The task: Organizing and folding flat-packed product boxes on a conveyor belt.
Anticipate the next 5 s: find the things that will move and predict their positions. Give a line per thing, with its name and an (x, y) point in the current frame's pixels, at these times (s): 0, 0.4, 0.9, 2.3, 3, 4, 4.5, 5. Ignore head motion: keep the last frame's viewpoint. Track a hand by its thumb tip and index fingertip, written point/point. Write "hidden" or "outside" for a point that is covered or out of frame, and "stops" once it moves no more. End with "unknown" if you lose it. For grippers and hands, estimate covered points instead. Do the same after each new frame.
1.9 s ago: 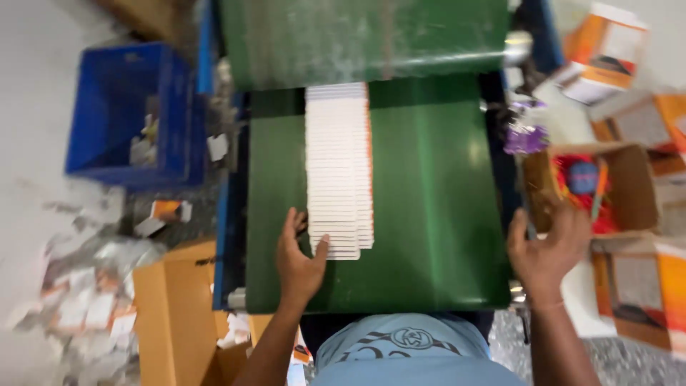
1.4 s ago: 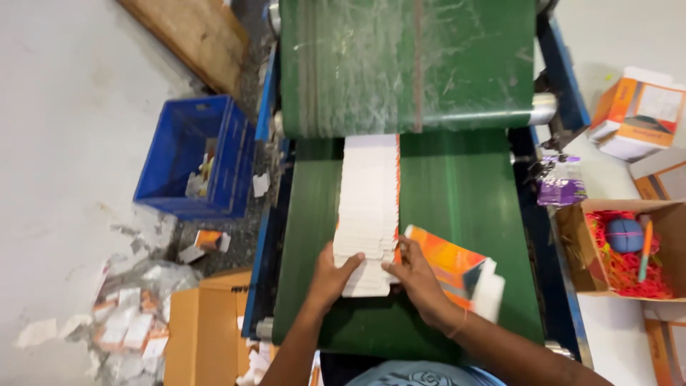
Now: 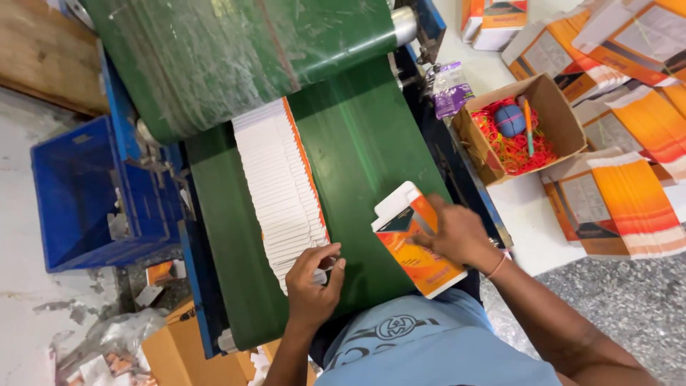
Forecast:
single orange flat carton: (418, 240) (344, 235) (335, 240) (423, 212) hidden hidden hidden hidden
stack of orange and white flat cartons: (279, 193) (276, 195) (276, 195) (276, 195) (262, 202) (217, 206) (232, 205) (330, 243)
left hand: (341, 261)/(338, 246) (340, 234)/(336, 217) (338, 227)/(321, 216) (259, 307)/(245, 293) (269, 216)/(260, 197) (255, 198)/(232, 171) (261, 204)/(233, 170) (327, 280)/(323, 230)
right hand: (411, 245)/(431, 198) (368, 225)/(349, 189) (381, 223)/(346, 232) (431, 218)/(431, 213) (300, 199)/(323, 159) (254, 162)/(247, 128) (258, 169)/(255, 140) (354, 254)/(357, 182)

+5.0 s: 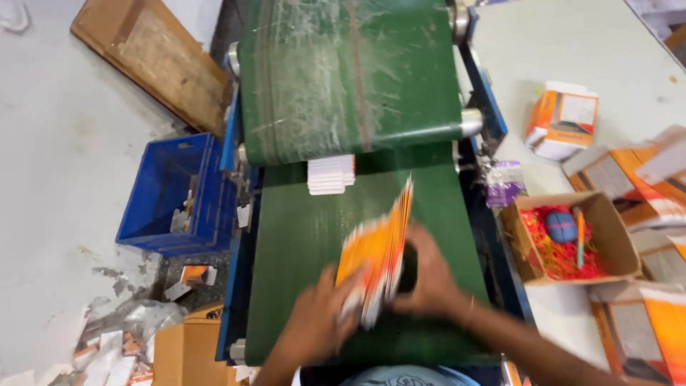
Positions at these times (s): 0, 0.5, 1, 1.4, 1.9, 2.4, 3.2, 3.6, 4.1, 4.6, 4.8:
stack of orange and white flat cartons: (373, 261) (400, 185) (403, 181) (404, 182) (411, 185) (416, 258) (501, 352) (510, 360) (505, 359) (457, 330) (432, 334)
left hand: (356, 318)/(363, 266) (406, 250)/(385, 177) (408, 231)/(380, 165) (412, 240)/(370, 162) (413, 244)/(388, 179) (404, 250)/(410, 238) (553, 246)/(566, 243) (539, 235)/(537, 237) (554, 239)/(551, 235) (441, 317)/(440, 300) (417, 324)/(417, 306)
right hand: (387, 299)/(403, 230) (407, 241)/(412, 169) (407, 234)/(413, 166) (404, 214)/(417, 145) (400, 194)/(437, 162) (436, 269)/(436, 245) (532, 371)/(500, 335) (542, 383)/(511, 338) (536, 382)/(504, 339) (488, 348)/(456, 316) (466, 346)/(432, 316)

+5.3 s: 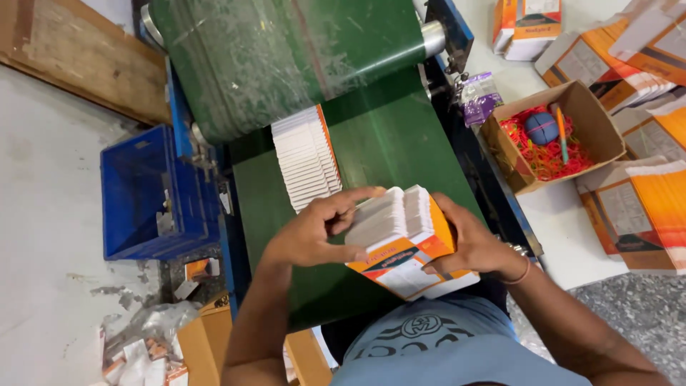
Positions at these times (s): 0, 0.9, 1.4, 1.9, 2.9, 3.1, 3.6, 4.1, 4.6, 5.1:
stack of orange and white flat cartons: (411, 241) (445, 191) (484, 204) outside outside outside outside hidden hidden hidden
stack of orange and white flat cartons: (307, 158) (307, 158) (307, 158) (307, 158) (307, 158) (307, 158) (307, 158) (321, 164) (315, 154) (316, 156)
left hand: (359, 251)/(375, 186) (374, 230)/(367, 201) (469, 243)/(466, 210) (490, 266)/(496, 248) (497, 269)/(505, 253) (496, 276)/(507, 259) (353, 217)/(349, 207) (317, 177)/(309, 167) (298, 147)/(283, 138) (298, 151)/(285, 140)
right hand: (426, 273)/(413, 207) (467, 195)/(435, 181) (521, 235)/(527, 188) outside outside outside (404, 219)/(400, 176) (338, 178)/(352, 146) (314, 153)/(313, 123) (316, 159)/(316, 128)

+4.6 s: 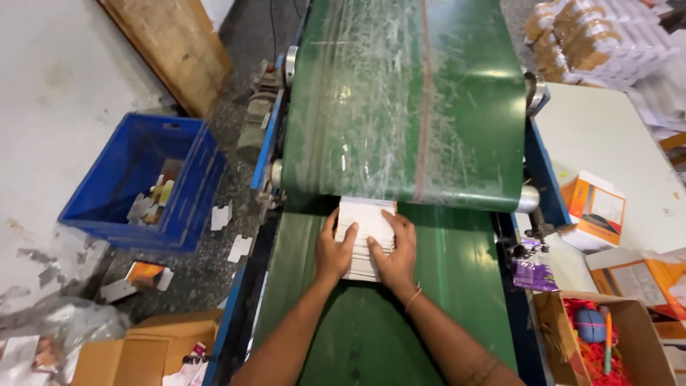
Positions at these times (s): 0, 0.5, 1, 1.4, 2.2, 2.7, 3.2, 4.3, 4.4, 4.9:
left hand: (356, 224)/(343, 208) (355, 228)/(343, 211) (353, 231)/(340, 214) (351, 235)/(339, 218) (352, 241)/(338, 221) (351, 244)/(337, 223) (350, 247)/(337, 226) (350, 257)/(335, 234) (350, 259)/(335, 236) (345, 262)/(336, 241)
right hand: (370, 239)/(385, 213) (369, 245)/(384, 218) (368, 249)/(383, 221) (365, 251)/(380, 224) (364, 257)/(380, 229) (364, 259)/(380, 231) (364, 261)/(380, 234) (363, 272)/(379, 241) (364, 273)/(379, 242) (364, 279)/(381, 248)

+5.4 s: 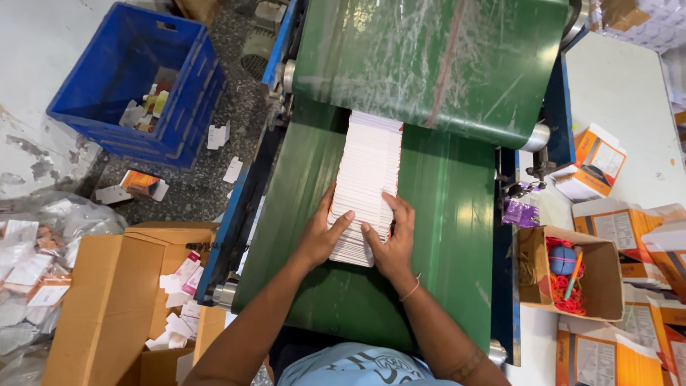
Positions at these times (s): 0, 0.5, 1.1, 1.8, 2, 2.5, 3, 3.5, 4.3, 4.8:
stack of orange and white flat cartons: (366, 190) (365, 189) (360, 174) (358, 172) (359, 173) (396, 263) (465, 188) (458, 184) (455, 171) (414, 262)
left hand: (351, 213)/(336, 182) (353, 220)/(332, 187) (352, 168)/(331, 147) (353, 185)/(332, 150) (349, 191)/(332, 154) (361, 325)/(374, 265) (427, 239)/(427, 162) (432, 247)/(450, 171) (443, 242)/(427, 159) (391, 257)/(389, 242)
right hand: (363, 225)/(386, 195) (363, 228)/(384, 198) (362, 186)/(383, 166) (356, 165)/(366, 138) (358, 169)/(363, 145) (387, 317)/(415, 280) (467, 237)/(531, 182) (445, 244)/(477, 179) (439, 181)/(497, 149) (457, 282)/(452, 235)

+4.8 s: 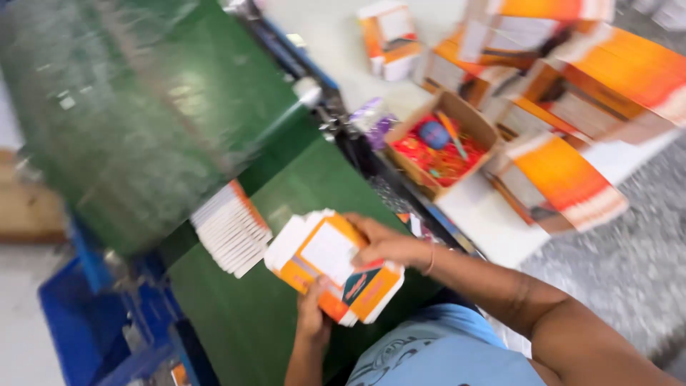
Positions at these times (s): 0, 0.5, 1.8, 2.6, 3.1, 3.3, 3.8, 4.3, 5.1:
stack of orange and white flat cartons: (334, 266) (414, 263) (397, 278) (363, 272) (366, 209) (352, 221) (325, 226) (344, 224) (587, 148)
left hand: (322, 275)/(321, 258) (350, 194)/(352, 190) (379, 272)/(377, 257) (319, 280)/(335, 264) (324, 295)/(314, 285) (319, 293)/(297, 263) (366, 284)/(311, 237) (365, 290)/(332, 244) (443, 264)/(444, 247)
right hand: (355, 264)/(332, 224) (434, 269)/(412, 250) (432, 282)/(394, 265) (379, 279)/(356, 230) (378, 217)/(358, 201) (355, 232)/(373, 182) (341, 283)/(347, 207) (361, 251)/(365, 188) (589, 187)/(650, 110)

